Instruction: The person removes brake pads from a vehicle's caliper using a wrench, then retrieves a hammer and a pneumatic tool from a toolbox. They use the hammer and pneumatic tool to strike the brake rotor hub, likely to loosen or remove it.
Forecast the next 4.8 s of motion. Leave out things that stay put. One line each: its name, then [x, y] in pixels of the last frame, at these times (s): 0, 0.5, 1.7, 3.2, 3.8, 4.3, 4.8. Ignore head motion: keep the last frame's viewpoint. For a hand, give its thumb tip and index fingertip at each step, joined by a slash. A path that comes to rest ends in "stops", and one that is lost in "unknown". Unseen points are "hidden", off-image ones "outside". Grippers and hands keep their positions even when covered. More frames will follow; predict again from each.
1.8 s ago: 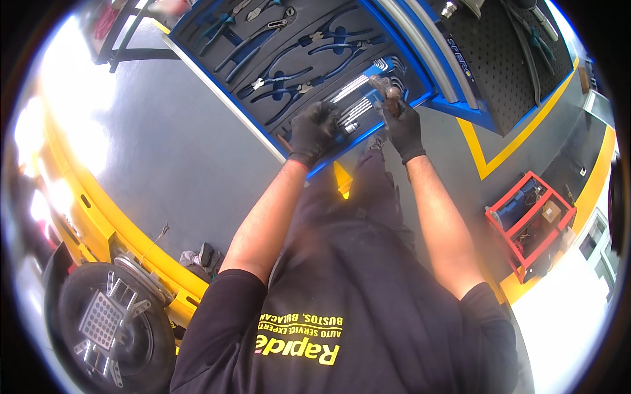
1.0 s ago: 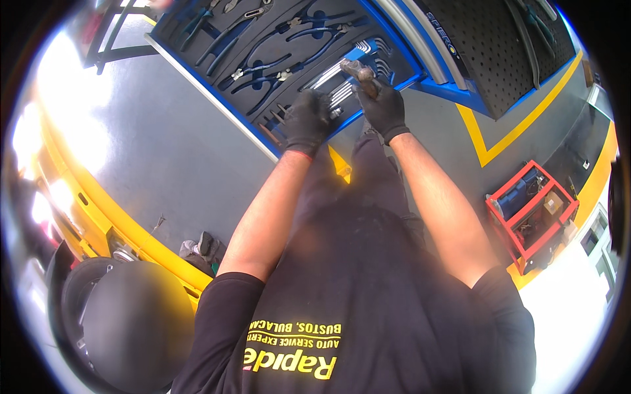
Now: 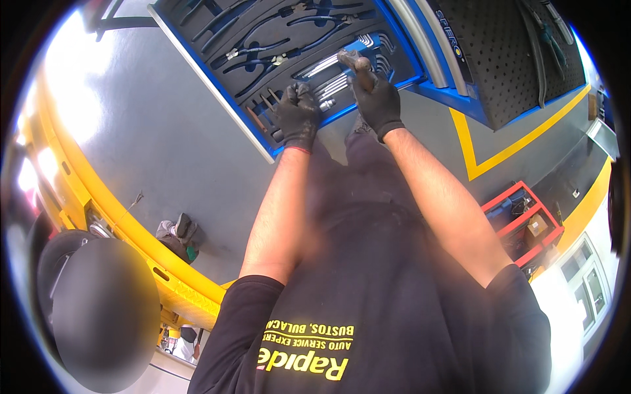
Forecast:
ball-peen hammer with wooden handle: [365, 78] [367, 79] [351, 129] [589, 166] hidden hidden hidden
black impact driver with blue band: [339, 99] [339, 99] [312, 119] [586, 156] hidden hidden hidden
left hand: [303, 86]/[305, 92] [307, 85]/[309, 94] [271, 84]/[285, 86] [572, 134]/[572, 141] unknown
right hand: [350, 79]/[359, 80] [349, 79]/[359, 81] [329, 113]/[331, 113] [593, 155]/[593, 153] unknown

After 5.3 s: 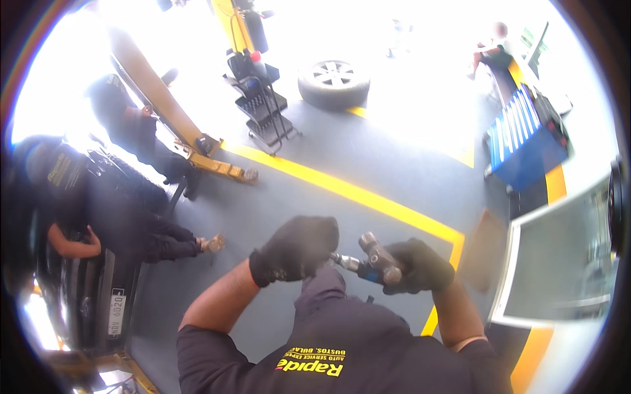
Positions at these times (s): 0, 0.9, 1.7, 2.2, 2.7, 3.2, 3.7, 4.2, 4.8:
ball-peen hammer with wooden handle: [390, 271] [351, 50] [236, 39] [189, 53] [169, 51] [175, 35] [176, 17] [179, 12] [176, 18]
black impact driver with blue band: [367, 271] [341, 56] [238, 50] [191, 63] [164, 60] [167, 41] [178, 14] stops
left hand: [330, 250]/[329, 245] [345, 57]/[337, 57] [247, 51]/[242, 58] [198, 69]/[193, 69] [167, 64]/[164, 68] [167, 42]/[166, 42] [179, 12]/[178, 11] stops
right hand: [386, 287]/[375, 263] [342, 48]/[337, 53] [235, 41]/[234, 42] [185, 53]/[187, 58] [165, 51]/[165, 55] [172, 38]/[171, 36] [177, 14]/[180, 13] [179, 11]/[183, 9] [181, 16]/[178, 16]

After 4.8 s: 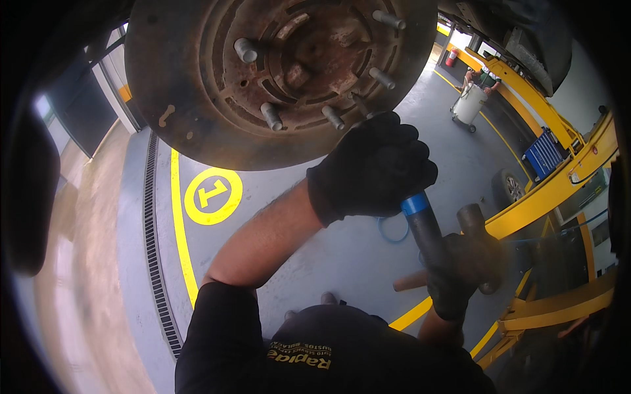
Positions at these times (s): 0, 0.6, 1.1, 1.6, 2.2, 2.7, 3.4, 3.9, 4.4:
ball-peen hammer with wooden handle: [456, 268] [483, 251] [477, 253] [470, 231] [426, 286] [442, 285] [485, 277] [544, 216] [523, 176]
black impact driver with blue band: [419, 212] [458, 183] [451, 180] [428, 175] [410, 174] [406, 172] [421, 178] [417, 148] [417, 153]
left hand: [403, 183]/[413, 178] [467, 205]/[480, 185] [464, 203]/[473, 196] [436, 188]/[433, 173] [415, 178]/[410, 169] [422, 174]/[404, 165] [444, 160]/[428, 164] [409, 159]/[382, 122] [407, 156]/[410, 125]
right hand: [451, 236]/[438, 246] [486, 216]/[500, 206] [480, 214]/[496, 202] [480, 195]/[475, 184] [418, 284]/[417, 289] [404, 271]/[403, 275] [426, 261]/[439, 245] [452, 209]/[470, 195] [464, 182]/[466, 177]

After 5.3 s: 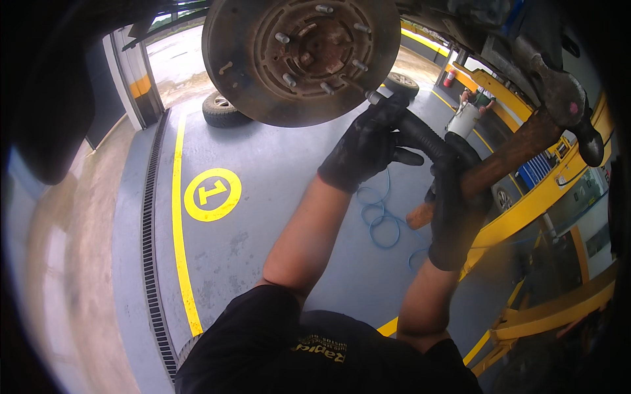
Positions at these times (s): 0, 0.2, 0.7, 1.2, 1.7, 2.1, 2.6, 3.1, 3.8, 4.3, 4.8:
ball-peen hammer with wooden handle: [508, 160] [504, 159] [500, 154] [509, 175] [498, 161] [494, 157] [506, 159] [506, 170] [467, 145] [473, 161] [463, 268]
black impact driver with blue band: [409, 125] [406, 123] [406, 129] [410, 128] [407, 130] [402, 133] [410, 126] [409, 128] [399, 131] [398, 128] [409, 176]
left hand: [413, 134]/[413, 100] [403, 124]/[409, 101] [399, 124]/[409, 119] [405, 135]/[409, 111] [394, 125]/[404, 109] [396, 120]/[400, 112] [395, 109]/[413, 114] [394, 120]/[405, 100] [401, 149]/[402, 112] [378, 109]/[374, 98] [375, 124]/[371, 111]
right hand: [435, 163]/[448, 148] [436, 160]/[446, 148] [434, 159]/[445, 149] [444, 161]/[448, 149] [434, 168]/[440, 156] [431, 169]/[445, 150] [441, 161]/[450, 149] [437, 165]/[452, 150] [419, 163]/[426, 148] [419, 161]/[433, 143] [423, 212]/[446, 201]

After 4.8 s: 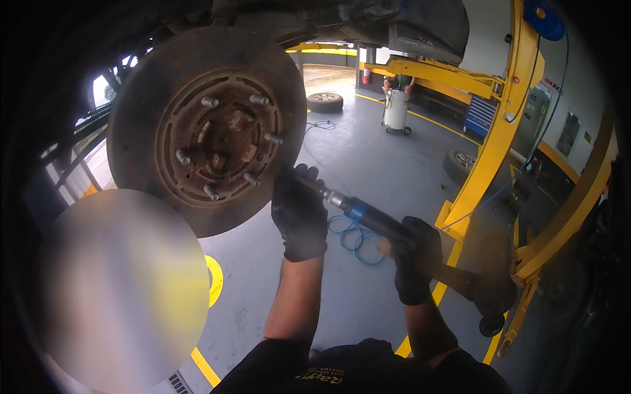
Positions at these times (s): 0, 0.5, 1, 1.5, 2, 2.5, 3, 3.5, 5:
ball-peen hammer with wooden handle: [454, 276] [454, 265] [510, 229] [520, 197] [497, 184] [424, 220] [303, 272] [214, 298] [102, 220]
black impact driver with blue band: [367, 216] [434, 239] [487, 210] [507, 186] [480, 174] [429, 266] outside outside [100, 218]
left hand: [314, 179]/[305, 166] [430, 183]/[432, 171] [443, 103]/[443, 103] [415, 60]/[411, 59] [467, 156]/[463, 143] [413, 267]/[410, 258] outside outside [93, 213]/[92, 205]
right hand: [394, 243]/[412, 222] [425, 265]/[425, 257] [486, 219]/[485, 219] [506, 194]/[506, 189] [476, 191]/[477, 188] [428, 234]/[420, 236] [374, 286]/[374, 281] [217, 308]/[221, 298] [97, 221]/[102, 223]

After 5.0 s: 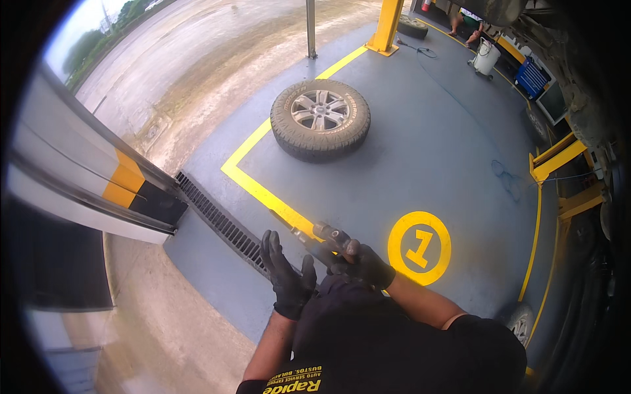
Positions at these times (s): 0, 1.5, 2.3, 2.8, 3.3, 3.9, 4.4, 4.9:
ball-peen hammer with wooden handle: [350, 254] [289, 134] [327, 5] outside outside outside outside outside
black impact driver with blue band: [317, 249] [281, 25] [345, 7] outside outside [400, 0] outside outside
left hand: [308, 255]/[278, 234] [284, 27]/[280, 27] [347, 9]/[357, 7] outside outside outside outside outside
right hand: [335, 266]/[330, 258] [287, 132]/[282, 134] [330, 4]/[336, 9] outside outside outside outside outside

